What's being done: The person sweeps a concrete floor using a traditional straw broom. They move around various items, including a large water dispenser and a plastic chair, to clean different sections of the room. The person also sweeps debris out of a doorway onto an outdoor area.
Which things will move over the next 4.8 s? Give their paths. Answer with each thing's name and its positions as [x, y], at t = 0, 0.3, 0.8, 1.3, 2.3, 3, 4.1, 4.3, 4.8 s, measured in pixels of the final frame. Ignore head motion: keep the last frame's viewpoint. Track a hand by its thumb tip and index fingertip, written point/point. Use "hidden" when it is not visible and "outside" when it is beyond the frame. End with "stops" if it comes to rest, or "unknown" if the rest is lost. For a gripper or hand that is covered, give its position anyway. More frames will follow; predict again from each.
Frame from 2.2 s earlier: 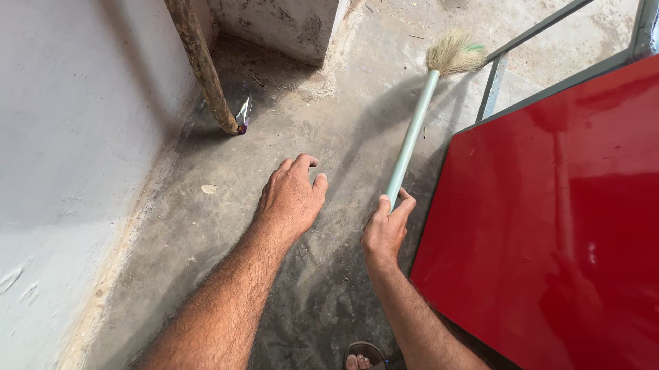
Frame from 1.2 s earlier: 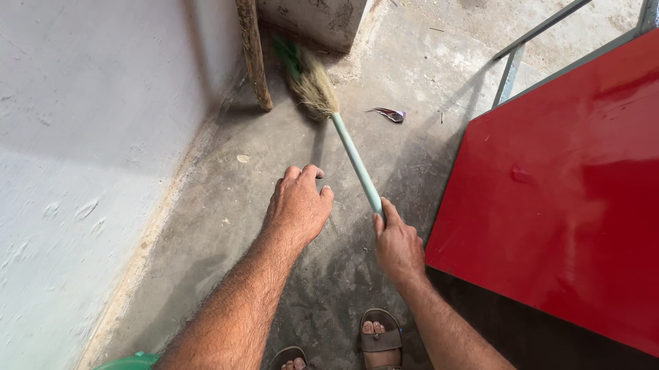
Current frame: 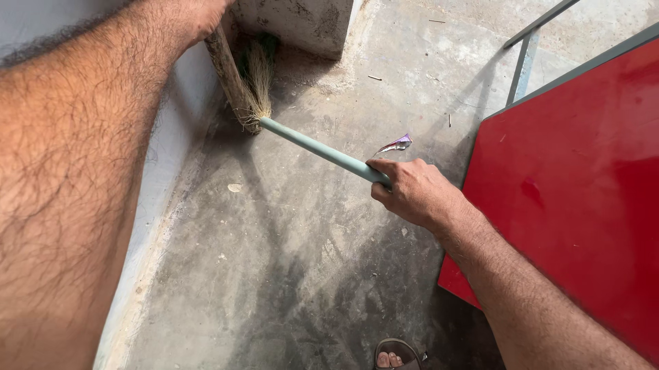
straw broom with pale green handle: [283, 132] [275, 132] [292, 311] [302, 134] [471, 107] [368, 120] [491, 33] [475, 107] [444, 37]
long wooden stick: [219, 51] [211, 57] [128, 62] [168, 132] [193, 148] [176, 84] stops
purple and silver wrapper: [397, 144] [397, 144] [397, 144] [397, 144] [397, 144] hidden [464, 22] [466, 41] hidden
left hand: [243, 14]/outside [252, 23]/outside [194, 15]/[123, 1] [220, 64]/[143, 35] [210, 80]/[173, 47] [320, 101]/[312, 96] [314, 176]/[307, 158] [330, 176]/[322, 157] [325, 187]/[319, 169]
right hand: [373, 191]/[370, 170] [369, 173]/[364, 156] [390, 263]/[369, 250] [355, 217]/[363, 205] [439, 201]/[450, 197] [317, 122]/[315, 127] [485, 102]/[504, 85] [445, 173]/[465, 163] [440, 109]/[455, 92]

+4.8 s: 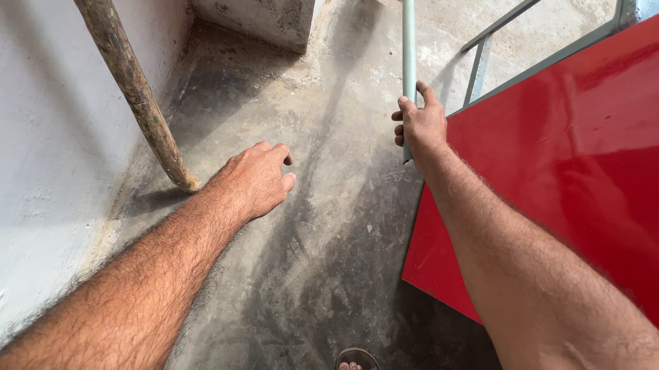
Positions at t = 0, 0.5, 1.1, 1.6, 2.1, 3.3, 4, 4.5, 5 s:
straw broom with pale green handle: [409, 31] [396, 97] hidden hidden hidden hidden hidden hidden hidden
left hand: [290, 180]/[284, 162] [302, 199]/[295, 185] outside unknown
right hand: [405, 103]/[419, 87] [390, 157]/[406, 143] [522, 221]/[552, 164] unknown

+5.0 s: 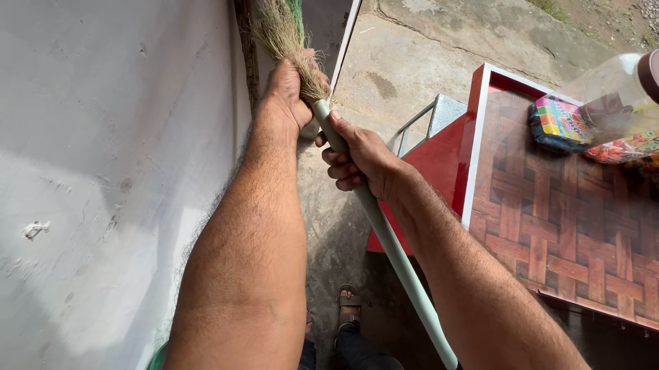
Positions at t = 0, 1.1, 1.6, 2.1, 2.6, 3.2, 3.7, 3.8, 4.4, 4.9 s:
straw broom with pale green handle: [327, 121] [422, 30] outside outside outside outside outside outside outside outside
left hand: [306, 51]/[312, 60] [427, 46]/[416, 49] outside outside outside outside outside outside outside outside
right hand: [336, 113]/[324, 146] [405, 81]/[418, 79] [426, 1]/[437, 7] outside outside outside outside outside outside outside

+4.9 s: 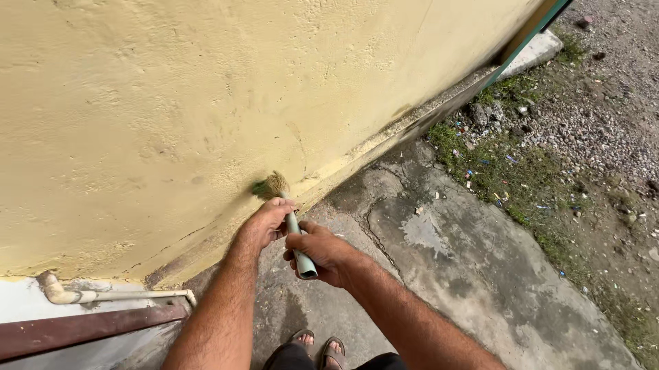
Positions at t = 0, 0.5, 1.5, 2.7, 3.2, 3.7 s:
straw broom with pale green handle: [289, 211] [250, 269] [222, 355] [271, 303] [267, 307] [400, 240]
left hand: [296, 205]/[298, 203] [280, 280]/[268, 273] [268, 368]/[257, 369] [315, 352]/[307, 352] [315, 359]/[310, 356] [343, 331]/[340, 329]
right hand: [290, 240]/[291, 225] [317, 313]/[301, 286] [277, 359]/[260, 348] [320, 333]/[317, 318] [313, 331]/[310, 316] [397, 264]/[401, 262]

